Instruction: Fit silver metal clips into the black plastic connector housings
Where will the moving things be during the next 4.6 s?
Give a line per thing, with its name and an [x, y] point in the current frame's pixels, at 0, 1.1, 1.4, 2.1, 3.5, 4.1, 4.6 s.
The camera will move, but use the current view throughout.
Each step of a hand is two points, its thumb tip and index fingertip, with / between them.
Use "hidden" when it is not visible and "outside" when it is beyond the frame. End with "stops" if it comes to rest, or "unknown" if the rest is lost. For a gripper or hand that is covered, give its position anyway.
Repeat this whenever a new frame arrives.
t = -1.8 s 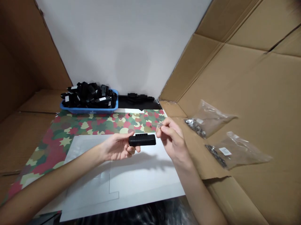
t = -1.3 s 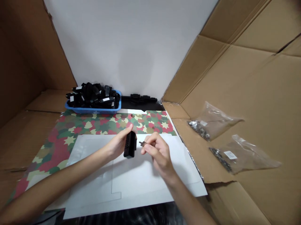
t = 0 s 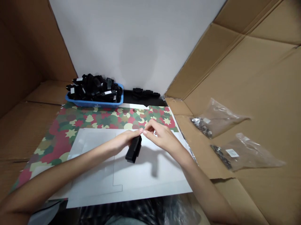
black plastic connector housing: [134, 149] [118, 113] [120, 115] [124, 123] [131, 145] stops
silver metal clip: hidden hidden [133, 149] hidden [141, 131] [139, 138] [141, 140]
left hand: [146, 129]/[136, 142] [120, 99]/[118, 112] [121, 101]/[121, 114] [127, 111]/[126, 122] [142, 122]/[138, 141] [142, 124]/[139, 146] [144, 127]/[142, 142]
right hand: [142, 133]/[147, 135] [129, 149]/[129, 148] [135, 139]/[135, 140] [146, 121]/[148, 124] [144, 129]/[147, 138] [140, 143]/[140, 136] [139, 145]/[141, 140]

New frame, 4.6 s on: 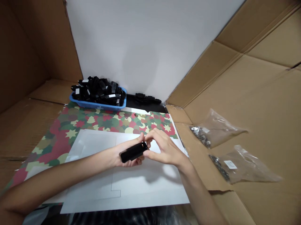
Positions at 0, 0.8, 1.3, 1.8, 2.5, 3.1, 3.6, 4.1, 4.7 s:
black plastic connector housing: [134, 152] [138, 149] [139, 151] [139, 151] [139, 150] [141, 149] stops
silver metal clip: [144, 145] [148, 145] [149, 147] [149, 147] [151, 147] hidden hidden [153, 147] [152, 147]
left hand: [148, 132]/[145, 147] [150, 149]/[145, 153] [151, 151]/[146, 154] [151, 152]/[146, 155] [152, 151]/[142, 151] [152, 151]/[145, 152] [151, 150]/[145, 151] [152, 150]/[145, 151] [143, 150]/[147, 149]
right hand: [142, 150]/[145, 145] [148, 149]/[151, 151] [148, 150]/[151, 152] [147, 152]/[152, 152] [151, 150]/[151, 148] [152, 155]/[155, 150] [152, 154]/[156, 149] [154, 151]/[156, 153] [159, 149]/[158, 147]

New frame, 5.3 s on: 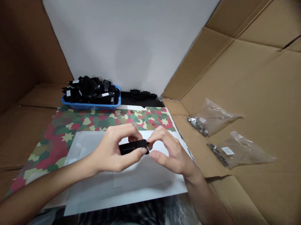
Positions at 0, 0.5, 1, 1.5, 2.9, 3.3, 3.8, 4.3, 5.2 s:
black plastic connector housing: [134, 148] [133, 147] [133, 148] [140, 139] [170, 75] [158, 86] [149, 105] [150, 105] [150, 108]
silver metal clip: hidden hidden hidden hidden hidden [125, 87] [127, 93] [128, 99] [132, 102]
left hand: [145, 147]/[142, 148] [143, 145]/[141, 150] [145, 143]/[140, 151] [138, 148]/[141, 136] [135, 105]/[133, 108] [122, 87]/[120, 89] [127, 92]/[125, 90] [128, 103]/[131, 96] [129, 103]/[135, 103]
right hand: [148, 152]/[147, 148] [145, 142]/[146, 147] [145, 141]/[147, 149] [154, 141]/[154, 134] [174, 68]/[168, 83] [155, 93]/[153, 84] [150, 109]/[144, 101] [152, 107]/[146, 99] [153, 110]/[145, 104]

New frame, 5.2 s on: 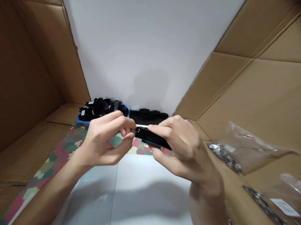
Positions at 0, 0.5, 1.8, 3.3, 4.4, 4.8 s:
black plastic connector housing: [154, 139] [154, 139] [156, 139] [151, 149] [149, 140] [151, 140]
left hand: [131, 132]/[136, 133] [129, 134]/[136, 135] [139, 135]/[140, 132] [139, 153]/[149, 145] [140, 139]/[135, 141] [140, 140]/[138, 139]
right hand: [157, 140]/[148, 133] [157, 141]/[147, 136] [154, 141]/[149, 136] [145, 149]/[147, 148] [148, 139]/[143, 139] [149, 137]/[144, 138]

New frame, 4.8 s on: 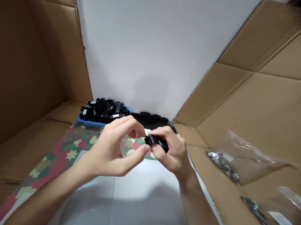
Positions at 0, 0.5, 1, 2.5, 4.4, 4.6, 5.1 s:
black plastic connector housing: [157, 143] [156, 144] [156, 144] [175, 142] [156, 119] [150, 124] [147, 125]
small white label sticker: hidden hidden hidden hidden [146, 115] [145, 126] [146, 125]
left hand: [146, 142]/[145, 141] [143, 144]/[145, 143] [143, 144]/[145, 144] outside [147, 111]/[142, 115] [145, 121]/[140, 123] [144, 122]/[136, 125]
right hand: [154, 140]/[150, 141] [153, 142]/[149, 142] [154, 142]/[149, 142] [166, 139]/[166, 132] [161, 100]/[151, 103] [159, 106]/[149, 108] [155, 109]/[146, 110]

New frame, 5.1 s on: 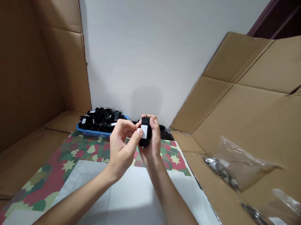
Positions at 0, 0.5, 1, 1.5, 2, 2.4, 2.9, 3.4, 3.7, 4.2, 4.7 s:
black plastic connector housing: [145, 132] [144, 132] [142, 131] [144, 132] [128, 119] [88, 111] [94, 115] hidden hidden hidden hidden
small white label sticker: [144, 131] [143, 131] [140, 131] [142, 129] [128, 121] [110, 117] [94, 115] hidden hidden hidden hidden
black plastic connector housing: hidden hidden hidden hidden hidden hidden hidden hidden hidden [143, 165] [142, 184]
left hand: [142, 128]/[135, 131] [141, 128]/[136, 132] [141, 126]/[135, 131] [145, 129]/[140, 132] [127, 120]/[123, 124] [89, 110]/[84, 113] [88, 107]/[91, 115] [99, 105]/[99, 106] [104, 108]/[103, 109] [110, 109]/[109, 110] [129, 120]/[126, 121]
right hand: [152, 117]/[144, 118] [150, 118]/[144, 119] [145, 119]/[141, 121] [148, 122]/[145, 123] [146, 121]/[146, 121] [149, 121]/[148, 121] [147, 122]/[146, 122] [154, 123]/[154, 126] [139, 128]/[140, 126] [149, 163]/[148, 164] [165, 161]/[165, 165]

